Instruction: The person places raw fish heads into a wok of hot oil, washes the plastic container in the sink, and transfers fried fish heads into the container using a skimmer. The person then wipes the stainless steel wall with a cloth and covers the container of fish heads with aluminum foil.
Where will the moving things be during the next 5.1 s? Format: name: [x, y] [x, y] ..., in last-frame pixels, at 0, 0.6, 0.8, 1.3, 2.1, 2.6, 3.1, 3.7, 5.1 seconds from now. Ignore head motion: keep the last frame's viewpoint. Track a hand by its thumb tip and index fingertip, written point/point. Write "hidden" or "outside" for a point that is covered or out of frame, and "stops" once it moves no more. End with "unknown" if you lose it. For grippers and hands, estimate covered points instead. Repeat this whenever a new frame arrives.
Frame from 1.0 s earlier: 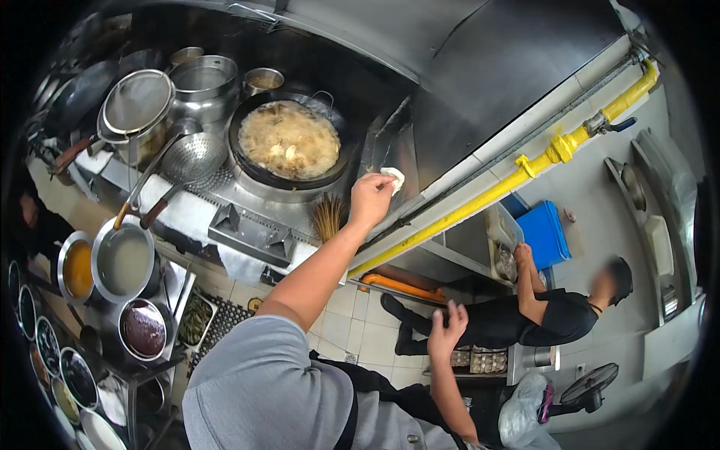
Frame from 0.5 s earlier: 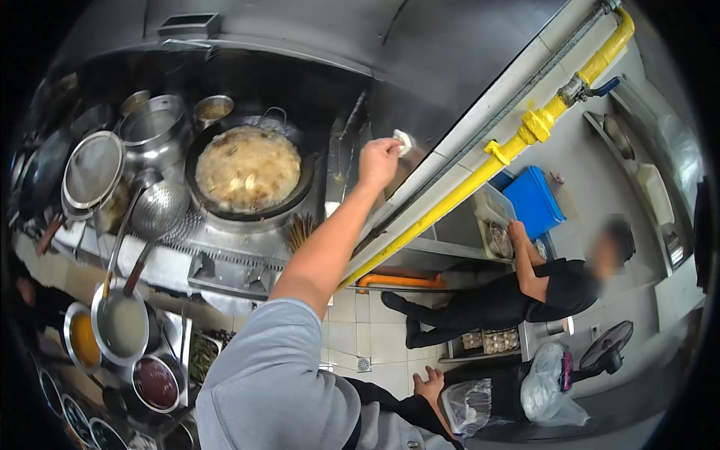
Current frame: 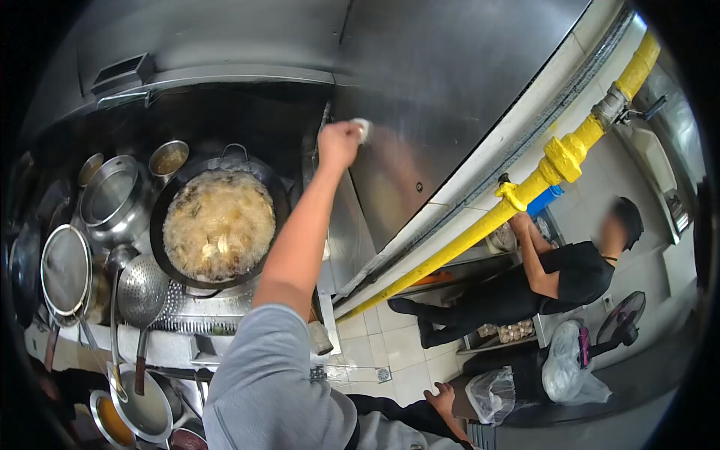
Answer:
small crumpled white cloth: [360, 129] [433, 357] [413, 388] [497, 433] hidden hidden hidden hidden hidden
left hand: [356, 131]/[358, 128] [420, 355]/[423, 353] [412, 387]/[415, 387] [498, 431]/[497, 428] outside outside outside unknown
right hand: [426, 392]/[436, 384] [427, 426]/[438, 420] outside/[428, 447] outside outside outside unknown

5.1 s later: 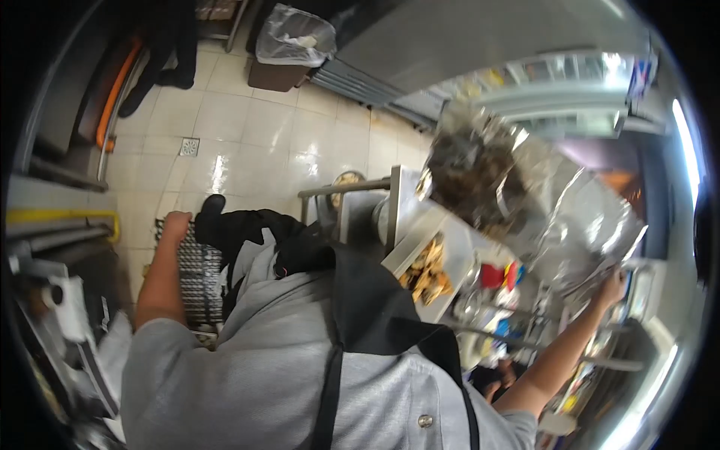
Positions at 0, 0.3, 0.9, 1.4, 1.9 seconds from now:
aluminum foil sheet: [529, 202] [533, 237] [481, 258] [450, 268] [446, 269]
left hand: [188, 216]/[189, 225] [214, 193]/[210, 198] [235, 160]/[231, 162] [206, 186]/[201, 185] [287, 233]/[284, 235]
right hand: [618, 265]/[615, 269] [595, 321]/[595, 321] [507, 337]/[516, 334] [427, 340]/[438, 330] [335, 247]/[332, 245]

